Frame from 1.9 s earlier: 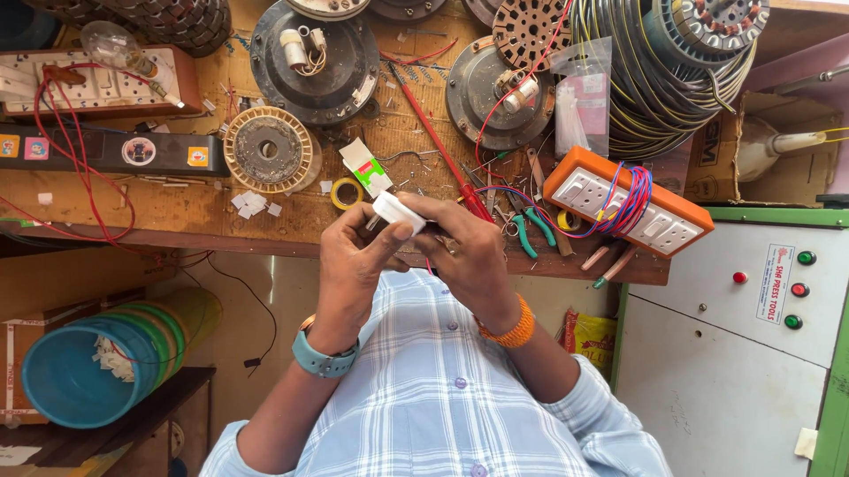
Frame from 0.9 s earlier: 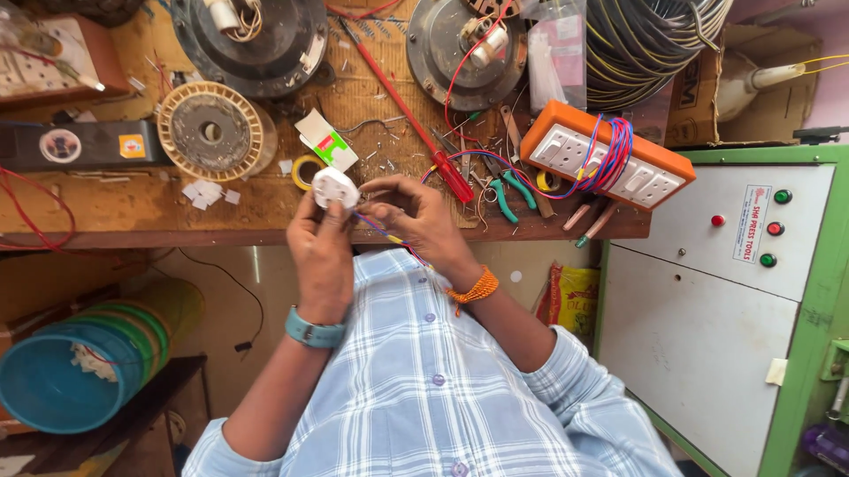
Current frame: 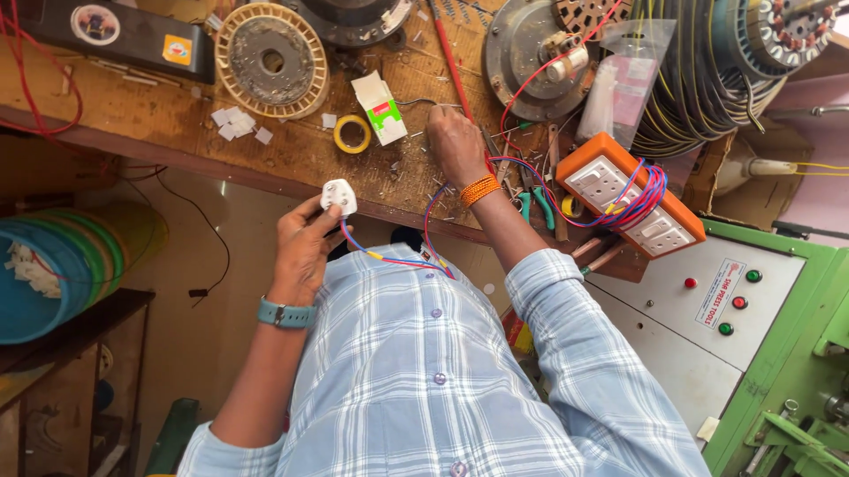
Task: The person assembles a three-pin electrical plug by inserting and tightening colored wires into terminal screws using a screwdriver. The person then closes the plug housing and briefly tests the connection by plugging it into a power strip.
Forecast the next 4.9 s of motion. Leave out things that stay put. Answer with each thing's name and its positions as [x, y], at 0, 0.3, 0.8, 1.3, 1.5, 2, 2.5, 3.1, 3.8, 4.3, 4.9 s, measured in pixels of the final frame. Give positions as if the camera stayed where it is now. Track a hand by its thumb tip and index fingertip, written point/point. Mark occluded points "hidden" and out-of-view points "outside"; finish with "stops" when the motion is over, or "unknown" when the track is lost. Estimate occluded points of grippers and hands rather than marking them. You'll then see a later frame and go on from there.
white three-pin plug with red and blue lead: [338, 199] [349, 195] [356, 193] [351, 189] [356, 186] [388, 179] [392, 187] [398, 187] [373, 190] [380, 194] [374, 186]
left hand: [344, 195]/[344, 181] [358, 188]/[357, 174] [364, 183]/[370, 174] [359, 179]/[363, 168] [365, 178]/[363, 162] [396, 177]/[395, 161] [403, 183]/[403, 170] [411, 184]/[408, 166] [386, 180]/[382, 165] [395, 183]/[387, 168] [392, 175]/[382, 161]
right hand: [425, 104]/[428, 106] [425, 114]/[422, 108] [421, 114]/[415, 93] [420, 102]/[425, 100] [399, 121]/[398, 119] [389, 177]/[389, 161] [390, 185]/[387, 171] [398, 176]/[401, 167] [421, 143]/[412, 123] [385, 157]/[383, 147] [351, 177]/[357, 156]

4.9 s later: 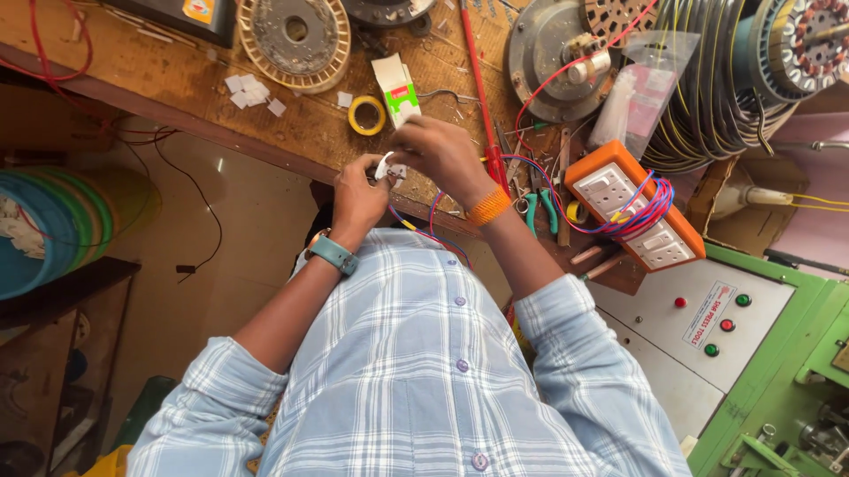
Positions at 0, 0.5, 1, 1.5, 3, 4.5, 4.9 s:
white three-pin plug with red and blue lead: [387, 167] [393, 156] [398, 152] [399, 151] [427, 170] stops
green-handled screwdriver: [535, 129] [535, 129] [535, 129] [535, 129] hidden [474, 197] [460, 184]
left hand: [406, 159]/[396, 144] [404, 153]/[389, 139] [408, 154]/[392, 140] [404, 156]/[393, 139] [442, 162]/[447, 148] [446, 165]/[438, 156] [442, 166]/[435, 155]
right hand: [366, 154]/[375, 133] [398, 145]/[401, 132] [391, 147]/[412, 125] [403, 135]/[409, 122] [565, 130]/[546, 95] [472, 183]/[482, 175] [463, 184]/[474, 166]

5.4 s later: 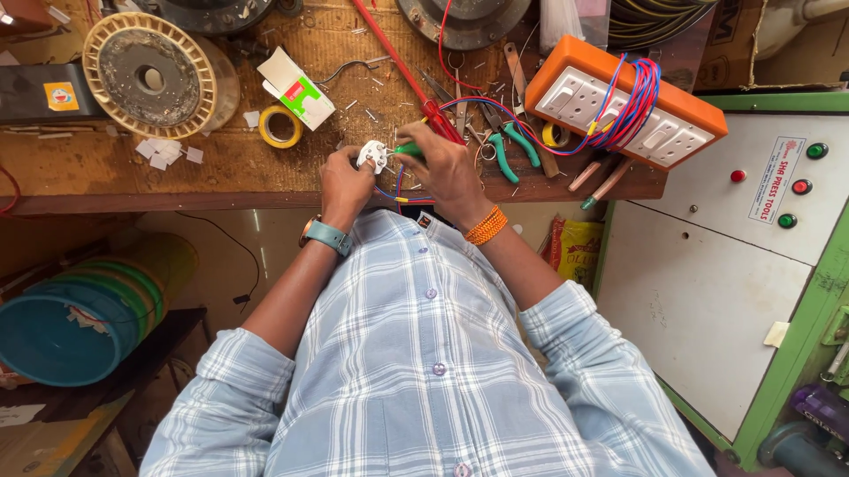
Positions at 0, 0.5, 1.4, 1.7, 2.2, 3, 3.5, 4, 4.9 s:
green-handled screwdriver: [406, 150] [404, 154] [398, 146] [400, 140] [397, 142] [398, 139] [386, 142] [398, 141] [390, 148]
right hand: [383, 147]/[388, 116] [380, 152]/[377, 111] [371, 139]/[380, 119] [366, 136]/[382, 103] [369, 142]/[375, 101] [369, 133]/[377, 90] [373, 151]/[357, 106] [378, 144]/[372, 102] [377, 155]/[371, 133]

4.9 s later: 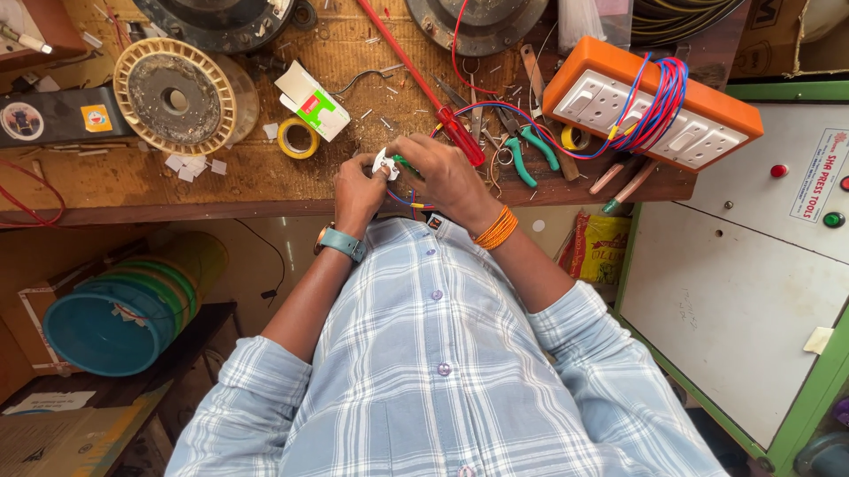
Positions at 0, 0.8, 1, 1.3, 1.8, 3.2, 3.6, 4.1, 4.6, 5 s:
green-handled screwdriver: [402, 162] [408, 150] [402, 157] [420, 147] [442, 159] [424, 152] [422, 160] [429, 154] [430, 160] [410, 164]
right hand: [390, 167]/[384, 146] [383, 151]/[386, 104] [389, 160]/[371, 121] [394, 147]/[400, 113] [416, 151]/[436, 131] [406, 153]/[411, 121] [397, 162]/[404, 123] [409, 150]/[422, 128] [410, 155]/[426, 141] [411, 171]/[394, 145]

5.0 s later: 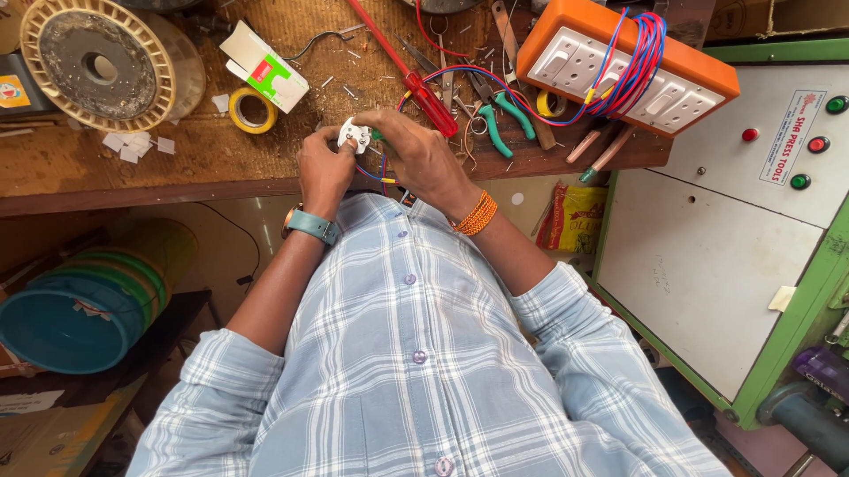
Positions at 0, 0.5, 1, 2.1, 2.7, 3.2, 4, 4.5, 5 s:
white three-pin plug with red and blue lead: [354, 135] [354, 135] [355, 134] [354, 132] [378, 112] [354, 179] [369, 188] [298, 154] [273, 139]
green-handled screwdriver: [377, 135] [392, 133] [380, 123] [442, 98] [438, 124] [417, 185] [431, 203] [430, 210] [437, 197]
left hand: [357, 130]/[345, 122] [359, 128]/[344, 117] [359, 128]/[346, 120] [360, 127]/[358, 110] [362, 123]/[370, 121] [358, 207]/[335, 151] [335, 254]/[336, 159] [295, 165]/[300, 117] [280, 147]/[272, 100]
right hand: [378, 143]/[358, 114] [371, 136]/[378, 109] [363, 126]/[362, 101] [414, 93]/[435, 58] [394, 142]/[380, 83] [362, 214]/[355, 142] [376, 222]/[381, 127] [426, 160]/[408, 100] [421, 211]/[447, 156]

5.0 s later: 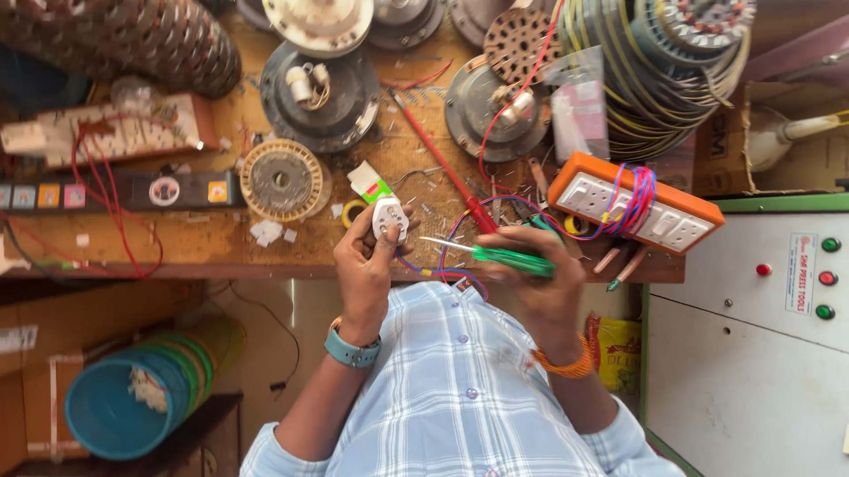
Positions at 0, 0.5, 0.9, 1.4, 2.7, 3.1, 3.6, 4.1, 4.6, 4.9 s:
white three-pin plug with red and blue lead: [390, 220] [398, 219] [397, 224] [397, 224] [403, 236] [405, 234] [405, 234] [397, 238] stops
green-handled screwdriver: [501, 257] [470, 248] [461, 251] [467, 252] [469, 270] [458, 271] [443, 260] [451, 271] [433, 263] [457, 277]
left hand: [396, 223]/[393, 198] [406, 223]/[404, 206] [406, 230]/[403, 215] [406, 229]/[402, 214] [409, 245]/[400, 220] [412, 245]/[405, 221] [412, 244]/[405, 218] [407, 247]/[397, 223] [406, 249]/[400, 226] [408, 254]/[402, 230]
right hand: [490, 267]/[509, 230] [463, 257]/[470, 239] [467, 259]/[459, 239] [460, 265]/[468, 241] [449, 270]/[471, 258] [444, 277]/[463, 265] [450, 274]/[454, 266] [435, 278]/[461, 267] [447, 280]/[447, 273] [441, 282]/[459, 266]

